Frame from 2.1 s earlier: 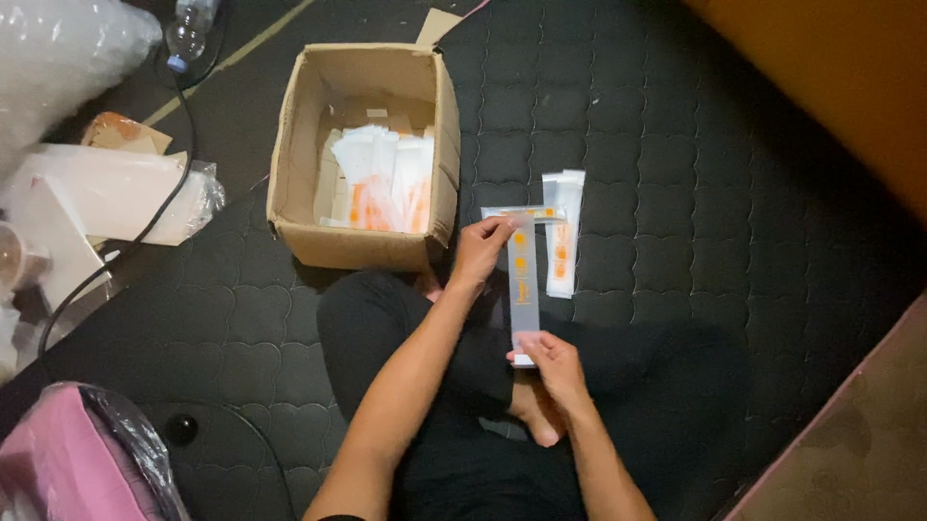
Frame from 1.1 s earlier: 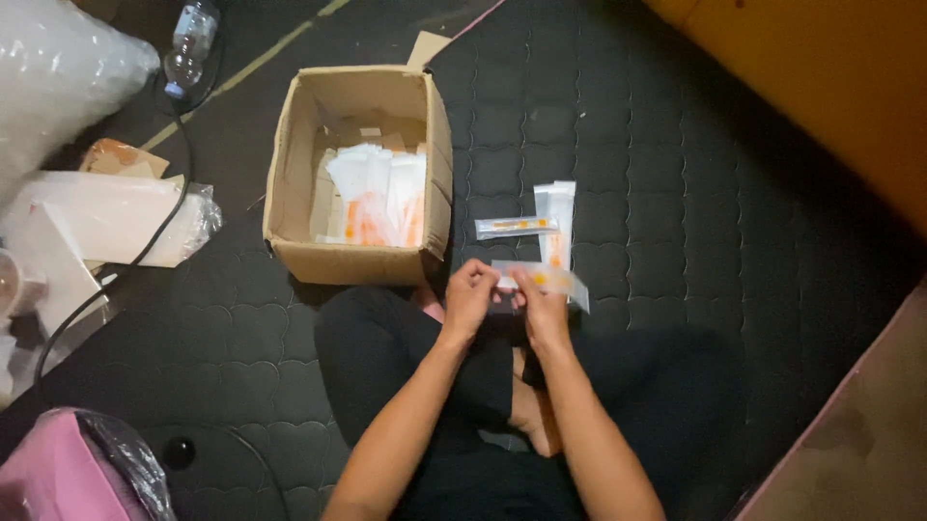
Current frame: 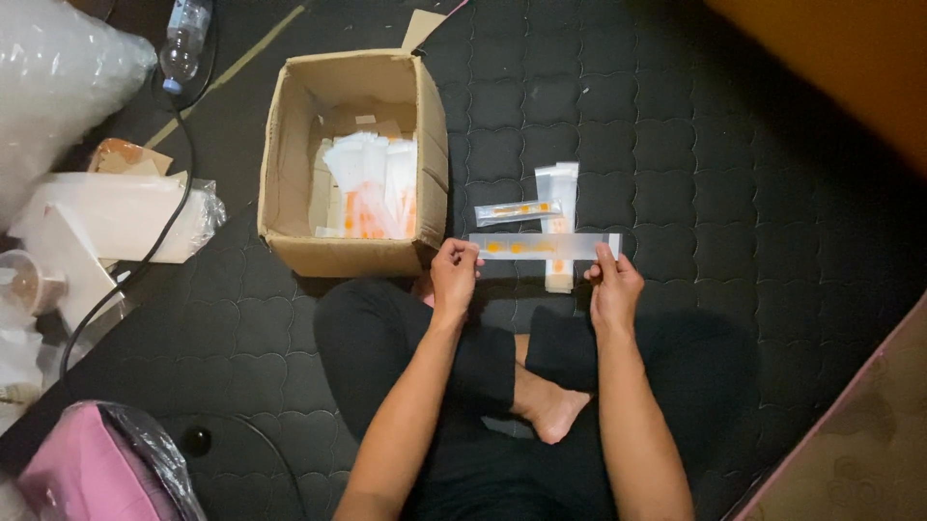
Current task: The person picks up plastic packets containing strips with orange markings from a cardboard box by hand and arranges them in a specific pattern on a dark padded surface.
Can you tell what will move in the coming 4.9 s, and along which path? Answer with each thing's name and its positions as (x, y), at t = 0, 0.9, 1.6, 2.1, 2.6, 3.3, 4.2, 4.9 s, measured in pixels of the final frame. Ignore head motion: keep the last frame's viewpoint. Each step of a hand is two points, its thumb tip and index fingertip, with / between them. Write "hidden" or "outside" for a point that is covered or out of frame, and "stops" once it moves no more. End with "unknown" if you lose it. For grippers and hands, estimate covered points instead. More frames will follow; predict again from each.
translucent packet with orange markings: (545, 246) (548, 252) (523, 283) (525, 257) (521, 263) (521, 264) (550, 275) (523, 273)
left hand: (475, 249)/(478, 249) (478, 250)/(482, 252) (525, 262)/(522, 268) (524, 196)/(520, 207) (522, 204)/(519, 212) (522, 206)/(519, 211) (538, 280)/(542, 276) (527, 201)/(524, 212)
right hand: (600, 245)/(597, 251) (591, 248)/(592, 250) (517, 275)/(516, 284) (508, 298)/(508, 312) (521, 332)/(511, 326) (520, 334)/(511, 329) (587, 230)/(546, 228) (523, 284)/(502, 283)

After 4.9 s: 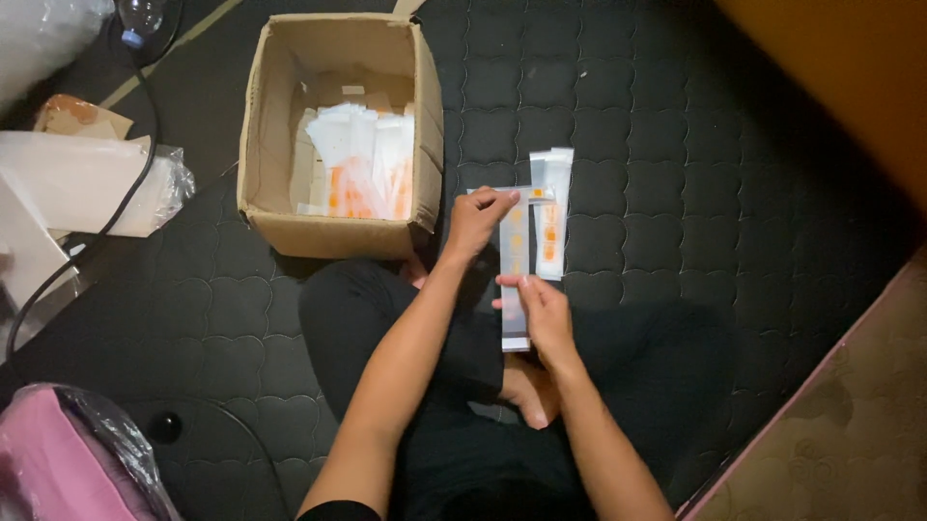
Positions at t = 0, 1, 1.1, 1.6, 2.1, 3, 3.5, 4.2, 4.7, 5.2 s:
translucent packet with orange markings: (514, 269) (511, 271) (511, 269) (550, 251) (549, 260) (549, 238) (550, 240) (565, 264) (525, 263) (517, 280)
left hand: (521, 194)/(517, 206) (524, 201)/(521, 211) (525, 200)/(523, 212) (495, 212)/(492, 218) (499, 249)/(501, 249) (474, 233)/(474, 234) (476, 233)/(478, 233) (510, 281)/(510, 271) (537, 239)/(543, 248) (526, 202)/(527, 218)
right hand: (515, 281)/(493, 280) (513, 326)/(494, 324) (514, 325)/(495, 322) (601, 293)/(599, 283) (523, 262)/(514, 235) (614, 254)/(611, 231) (600, 257)/(610, 233) (589, 239)/(597, 220) (529, 254)/(528, 253) (502, 322)/(496, 324)

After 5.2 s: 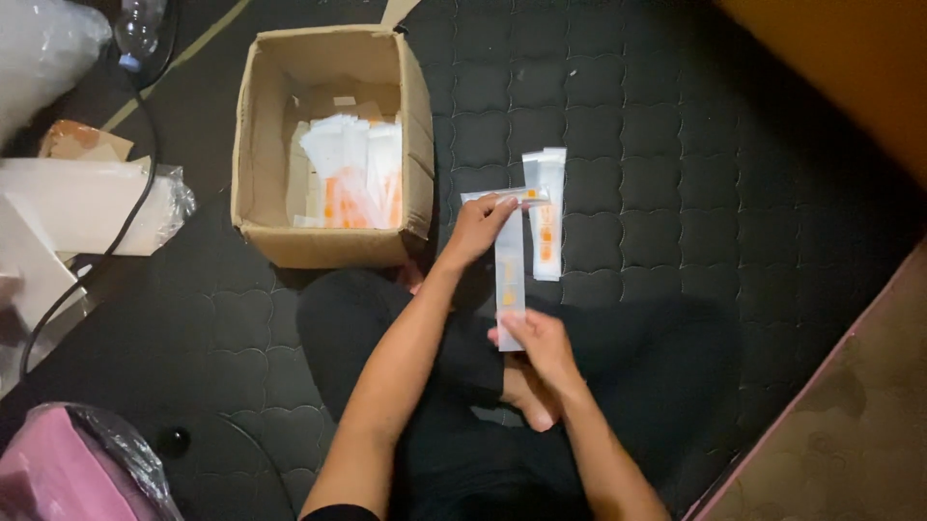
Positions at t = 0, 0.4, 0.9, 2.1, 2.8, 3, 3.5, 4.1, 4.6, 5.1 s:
translucent packet with orange markings: (510, 278) (515, 282) (513, 283) (557, 274) (528, 241) (526, 241) (527, 240) (522, 250) (508, 266) (497, 265)
left hand: (516, 200)/(518, 216) (526, 206)/(528, 215) (525, 208)/(528, 215) (513, 260)/(510, 254) (465, 238)/(465, 237) (463, 239)/(461, 238) (465, 239)/(463, 238) (478, 242)/(477, 240) (498, 245)/(505, 235) (515, 195)/(502, 228)
right hand: (496, 320)/(491, 322) (508, 337)/(498, 333) (508, 338)/(498, 334) (518, 245)/(507, 240) (598, 234)/(587, 245) (595, 232)/(585, 246) (595, 233)/(585, 241) (503, 284)/(532, 245) (491, 258)/(483, 259) (497, 261)/(481, 263)

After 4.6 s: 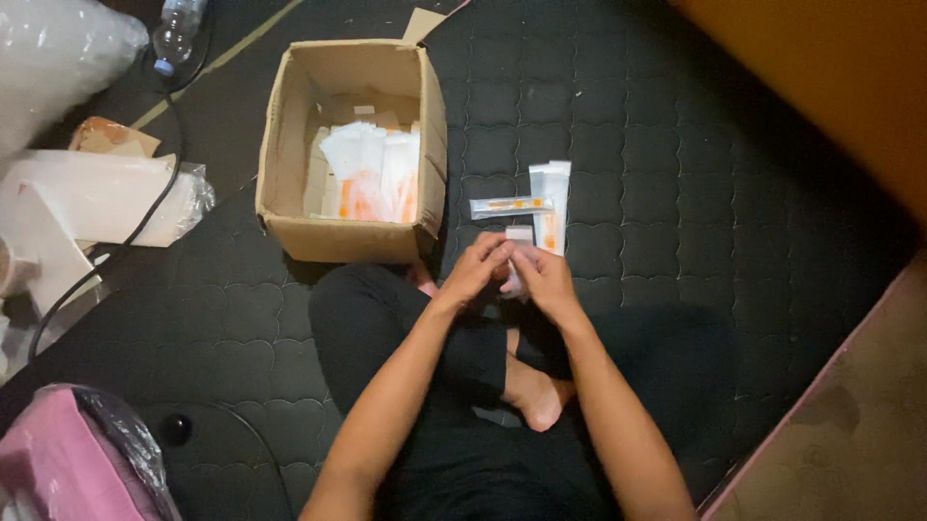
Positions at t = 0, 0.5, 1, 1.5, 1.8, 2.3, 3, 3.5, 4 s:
translucent packet with orange markings: (519, 266) (508, 263) (504, 255) (508, 248) (527, 236) (513, 251) (515, 250) (544, 215) (551, 227)
left hand: (510, 245)/(516, 238) (529, 197)/(515, 228) (512, 197)/(511, 212) (513, 194)/(513, 207) (537, 217)/(538, 226) (520, 198)/(512, 221) (521, 194)/(519, 212) (545, 169)/(536, 177) (488, 207)/(486, 208)
right hand: (503, 256)/(495, 258) (508, 262)/(492, 264) (509, 335)/(499, 332) (525, 316)/(509, 321) (528, 256)/(543, 242) (516, 277)/(517, 269) (514, 320)/(535, 289) (542, 273)/(559, 247) (550, 271)/(566, 255)

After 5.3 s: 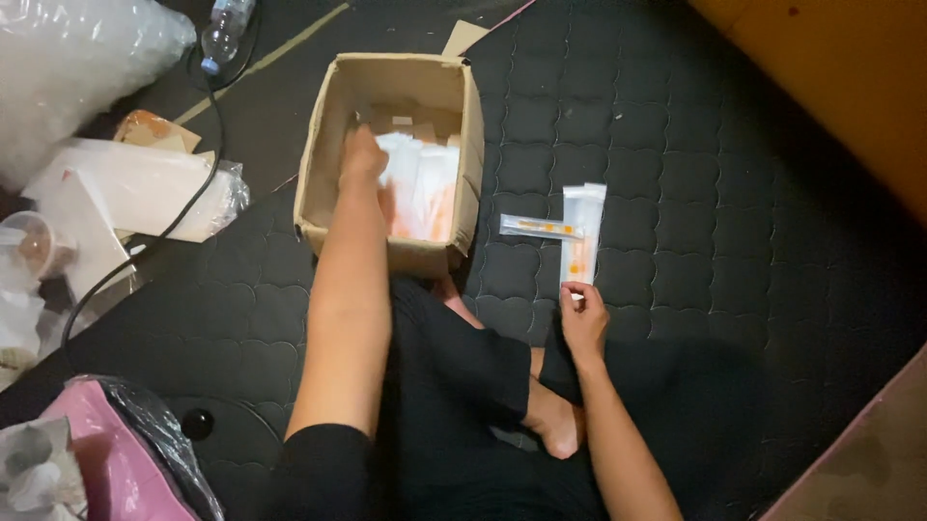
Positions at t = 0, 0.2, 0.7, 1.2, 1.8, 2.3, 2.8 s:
translucent packet with orange markings: hidden hidden (367, 162) (411, 156) (549, 307) (538, 299) (539, 281)
left hand: (381, 154)/(368, 131) (386, 179)/(359, 158) (359, 139)/(357, 139) (399, 137)/(394, 136) (529, 254)/(516, 251) (523, 268)/(518, 269) (488, 262)/(484, 263)
right hand: (564, 290)/(565, 284) (567, 288)/(568, 286) (561, 289)/(561, 286) (540, 301)/(535, 291) (535, 279)/(541, 274) (526, 278)/(529, 275) (595, 294)/(597, 286)

